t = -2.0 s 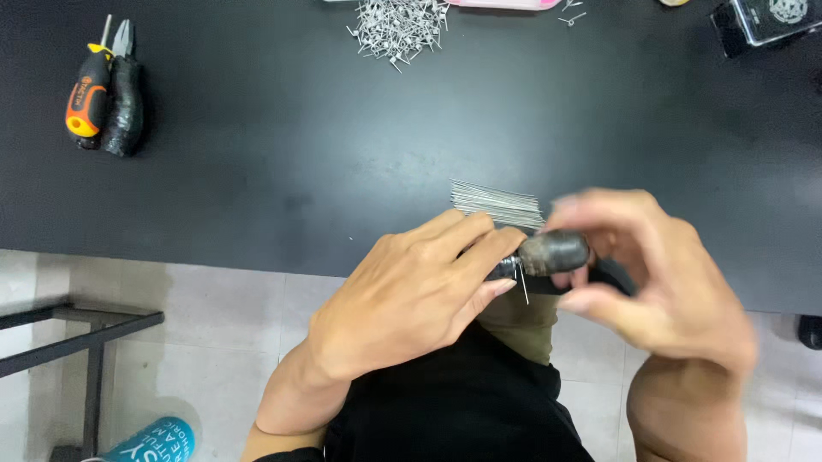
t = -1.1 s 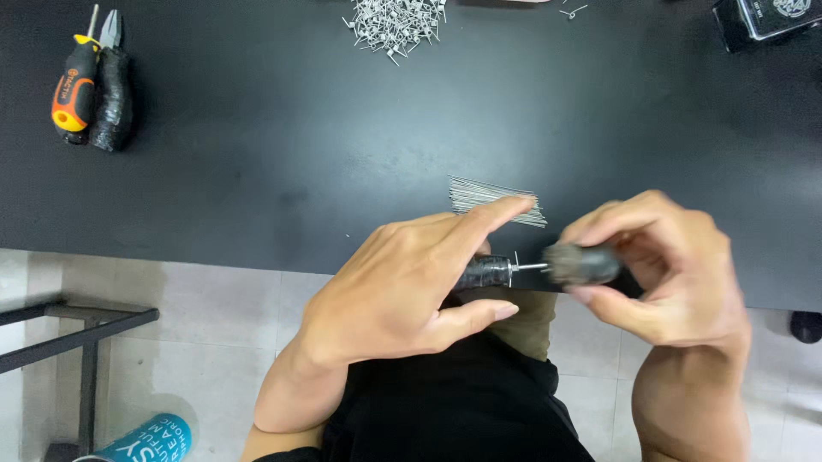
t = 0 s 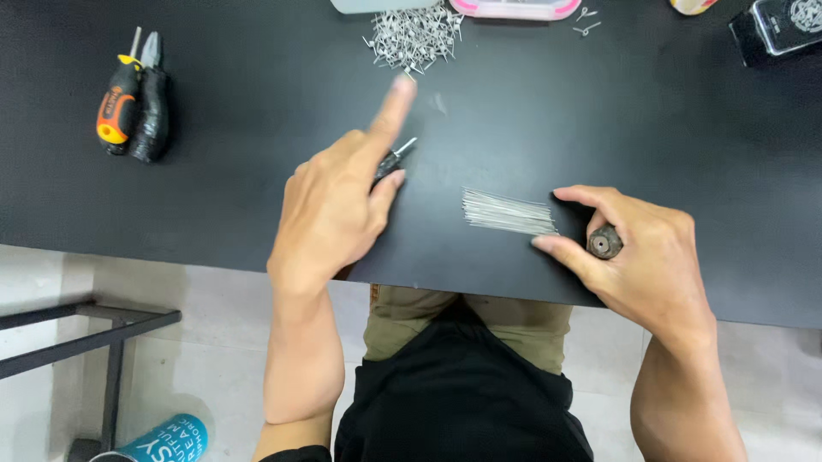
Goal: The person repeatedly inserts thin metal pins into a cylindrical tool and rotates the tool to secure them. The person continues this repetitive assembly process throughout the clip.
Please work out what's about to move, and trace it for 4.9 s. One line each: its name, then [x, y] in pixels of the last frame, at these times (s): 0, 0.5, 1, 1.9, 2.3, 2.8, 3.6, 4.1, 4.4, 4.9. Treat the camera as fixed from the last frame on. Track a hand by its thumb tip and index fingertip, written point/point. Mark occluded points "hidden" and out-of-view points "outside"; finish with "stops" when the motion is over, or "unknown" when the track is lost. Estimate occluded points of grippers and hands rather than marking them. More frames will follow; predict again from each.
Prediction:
black tape-wrapped tool with metal rod tip: [387, 164] [420, 223] [461, 296] [470, 311] [473, 313] [473, 313] [490, 273] [512, 287] [519, 293] [529, 283]
worn gray cylindrical winding tool: [604, 241] [613, 238] [666, 269] [629, 271] [621, 274] [617, 271] [567, 275] [570, 287] [573, 286] [574, 273]
thin metal pin: hidden hidden [540, 304] [526, 316] [525, 317] [528, 309] [530, 240] [538, 310] [546, 317] [541, 281]
left hand: [393, 175]/[402, 87] [453, 235]/[466, 189] [485, 326]/[531, 272] [495, 344]/[532, 318] [496, 348]/[531, 320] [497, 345]/[530, 318] [518, 294]/[532, 245] [527, 306]/[536, 261] [523, 310]/[558, 244] [519, 282]/[578, 234]
right hand: [540, 240]/[562, 197] [557, 209]/[553, 210] [577, 278]/[580, 270] [556, 284]/[555, 284] [552, 288]/[550, 287] [554, 291]/[547, 274] [563, 294]/[576, 285] [597, 286]/[581, 285] [561, 308]/[576, 267] [612, 238]/[607, 300]

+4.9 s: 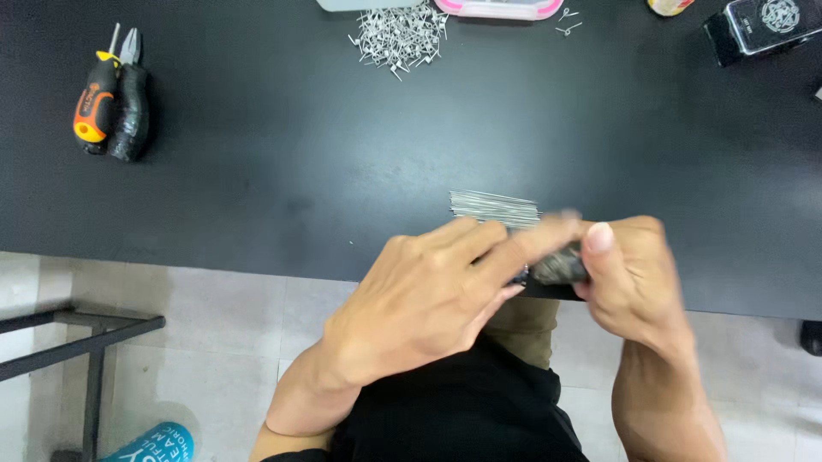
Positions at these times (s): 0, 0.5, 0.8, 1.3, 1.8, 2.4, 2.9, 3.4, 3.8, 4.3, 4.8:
black tape-wrapped tool with metal rod tip: [518, 276] [496, 266] [496, 265] [489, 266] [468, 263] [410, 190] [402, 211] [441, 268] [462, 285] stops
worn gray cylindrical winding tool: [561, 266] [548, 249] [544, 251] [542, 258] [608, 222] [591, 230] [593, 233] [666, 247] [626, 256] [621, 256] [617, 260]
thin metal pin: [529, 273] [514, 271] [508, 261] [508, 261] [505, 259] [447, 178] hidden hidden hidden hidden hidden
thin metal pin: hidden hidden hidden hidden hidden hidden hidden [545, 271] [520, 287] [519, 290] [516, 293]
left hand: [508, 276]/[564, 226] [497, 279]/[513, 237] [488, 278]/[519, 237] [498, 279]/[516, 201] [497, 282]/[509, 225] [433, 202]/[443, 176] [434, 226]/[440, 147] [468, 290]/[507, 244] [486, 319]/[533, 265] [487, 319]/[531, 274] [490, 325]/[523, 294]
right hand: [597, 230]/[593, 292] [589, 255]/[529, 206] [588, 220]/[586, 281] [552, 260]/[565, 273] [564, 202]/[578, 194] [531, 220]/[549, 195] [539, 206]/[536, 213] [574, 242]/[587, 242] [551, 256]/[551, 258] [548, 258]/[548, 260] [547, 261]/[547, 264]

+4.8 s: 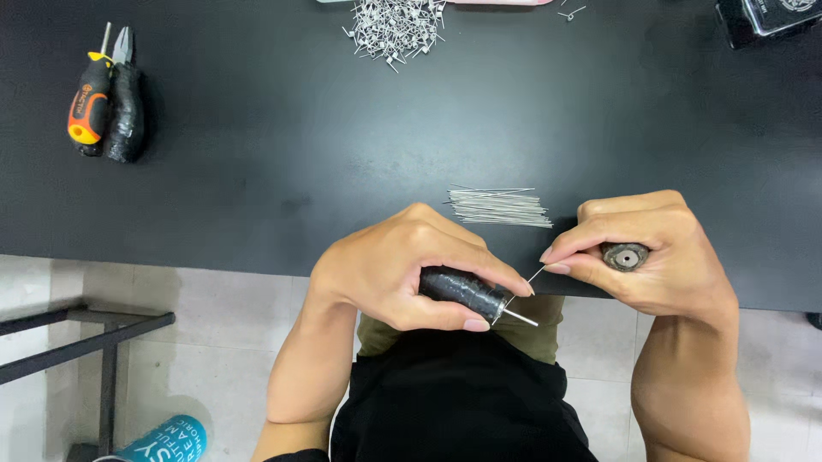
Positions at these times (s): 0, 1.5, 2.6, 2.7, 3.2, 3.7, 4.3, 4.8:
black tape-wrapped tool with metal rod tip: [462, 291] [507, 284] [503, 269] [499, 265] [496, 268] [478, 275] [476, 273] [466, 263]
worn gray cylindrical winding tool: [623, 257] [563, 282] [552, 253] [547, 248] [549, 253] [569, 270] [615, 224] [612, 224]
thin metal pin: [518, 293] [530, 321] [516, 263] [512, 261] [516, 269] [511, 272] [511, 267] [501, 260]
left hand: [490, 326]/[524, 294] [519, 305]/[543, 239] [496, 287]/[539, 223] [495, 274]/[522, 232] [500, 281]/[500, 250] [504, 306]/[519, 190] [502, 284]/[507, 259] [486, 275]/[491, 253]
right hand: [549, 259]/[550, 262] [600, 267]/[576, 284] [593, 219]/[582, 277] [591, 209]/[530, 253] [543, 299]/[545, 231] [562, 297]/[568, 245] [566, 197]/[581, 203] [566, 196]/[579, 206]

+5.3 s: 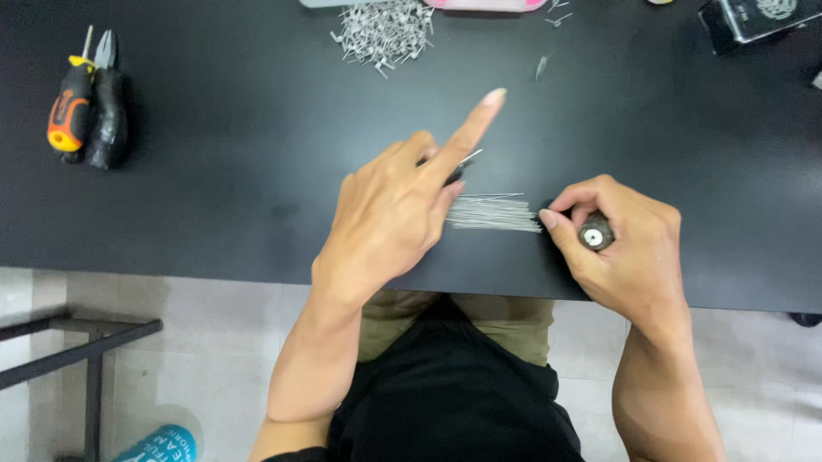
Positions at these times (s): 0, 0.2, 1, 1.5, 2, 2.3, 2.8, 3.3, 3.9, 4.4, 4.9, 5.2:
black tape-wrapped tool with metal rod tip: [453, 172] [441, 208] [421, 265] [447, 301] [448, 301] [453, 275] [458, 278] [469, 281] [468, 273] [485, 272] stops
worn gray cylindrical winding tool: [595, 232] [582, 231] [660, 237] [611, 257] [587, 240] [560, 277] [547, 276] [540, 282] [547, 279] [534, 254] stops
thin metal pin: hidden hidden [537, 249] [505, 304] [510, 275] [508, 231] [504, 234] [499, 252] [501, 271] [503, 288] [502, 281] [504, 275]
left hand: [448, 184]/[489, 104] [455, 221]/[478, 137] [454, 283]/[482, 243] [470, 330]/[514, 287] [476, 322]/[508, 288] [498, 301]/[504, 247] [497, 292]/[502, 247] [499, 305]/[503, 252] [500, 293]/[548, 249] [485, 287]/[501, 238] [489, 287]/[512, 209] [491, 288]/[494, 248]
right hand: [551, 208]/[558, 214] [520, 229]/[539, 183] [573, 228]/[583, 227] [538, 268]/[538, 268] [558, 278]/[562, 212] [554, 302]/[591, 266] [538, 292]/[556, 284] [531, 299]/[566, 278] [591, 248]/[548, 295] [555, 281]/[518, 209] [551, 267]/[530, 242] [539, 310]/[535, 211]

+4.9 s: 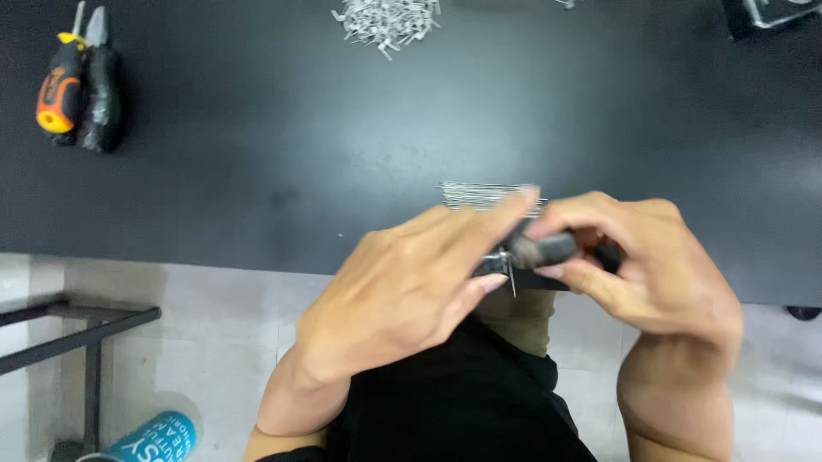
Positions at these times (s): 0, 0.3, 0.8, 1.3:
black tape-wrapped tool with metal rod tip: [491, 264] [493, 267] [484, 266] [463, 263]
worn gray cylindrical winding tool: [543, 249] [548, 248] [542, 254] [614, 219]
thin metal pin: [511, 273] [513, 268] [506, 260] [501, 258]
left hand: [498, 280]/[525, 200] [500, 281]/[504, 239] [494, 285]/[516, 195] [489, 279]/[504, 230]
right hand: [560, 260]/[540, 234] [548, 304]/[547, 202] [539, 278]/[541, 247] [562, 197]/[578, 194]

